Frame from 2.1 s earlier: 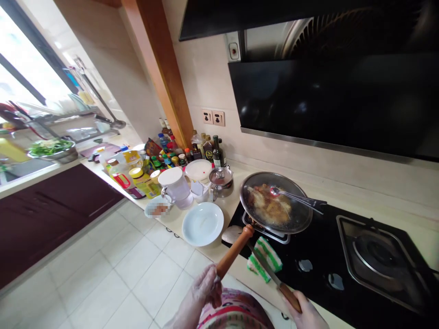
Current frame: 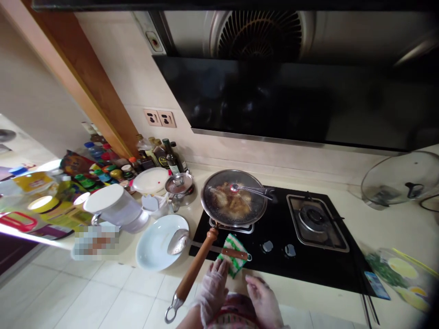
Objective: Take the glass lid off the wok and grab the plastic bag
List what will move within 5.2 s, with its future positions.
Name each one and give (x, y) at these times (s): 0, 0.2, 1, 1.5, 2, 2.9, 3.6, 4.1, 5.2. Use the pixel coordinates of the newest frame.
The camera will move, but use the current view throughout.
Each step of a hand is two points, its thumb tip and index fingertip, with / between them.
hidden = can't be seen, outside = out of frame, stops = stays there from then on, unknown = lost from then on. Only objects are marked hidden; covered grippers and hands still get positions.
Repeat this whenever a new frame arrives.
left hand: (223, 293)/(230, 263) (223, 292)/(229, 266) (202, 305)/(203, 293) (200, 305)/(201, 295) (202, 302)/(204, 293) (202, 304)/(203, 294) (205, 300)/(208, 289) (211, 297)/(214, 287) (208, 298)/(210, 288)
right hand: (248, 282)/(242, 279) (245, 284)/(240, 282) (258, 261)/(258, 259) (264, 246)/(268, 240) (265, 247)/(267, 240) (266, 246)/(267, 239) (272, 259)/(274, 252) (271, 269)/(266, 265) (261, 271)/(257, 267)

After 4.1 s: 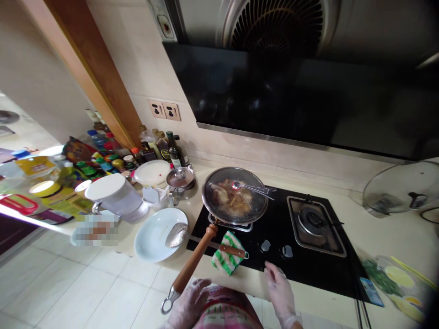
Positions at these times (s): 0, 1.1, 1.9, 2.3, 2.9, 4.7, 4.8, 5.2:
glass wok lid with metal handle: (235, 196) (235, 196) (235, 196) (235, 196) (235, 196) (236, 195) (235, 190) (262, 169)
left hand: (208, 291)/(210, 282) (204, 292)/(207, 283) (203, 291)/(207, 284) (202, 292)/(207, 285) (205, 295)/(208, 286) (186, 307)/(190, 297) (186, 305)/(190, 295) unknown
right hand: (268, 269)/(263, 264) (258, 270)/(254, 266) (256, 272)/(250, 268) (255, 272)/(249, 269) (255, 273)/(249, 270) (241, 187)/(244, 190) (242, 184)/(247, 187) (264, 178)/(273, 185)

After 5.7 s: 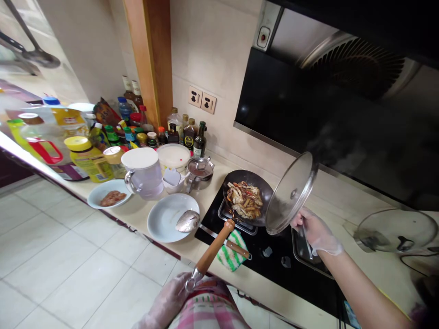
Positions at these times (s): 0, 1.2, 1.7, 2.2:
glass wok lid with metal handle: hidden hidden (300, 192) (312, 190)
left hand: (193, 279)/(199, 282) (189, 287)/(192, 279) (191, 282)/(195, 279) (196, 278)/(198, 283)

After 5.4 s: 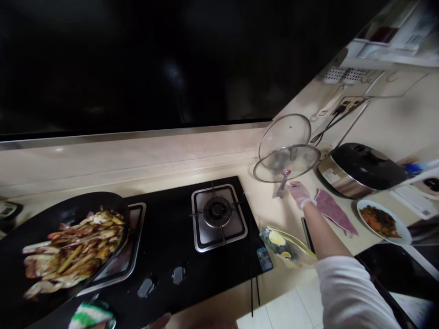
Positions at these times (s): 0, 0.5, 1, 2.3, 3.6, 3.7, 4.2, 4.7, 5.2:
plastic zip bag with yellow print: (287, 247) (287, 252) outside outside outside outside outside outside outside

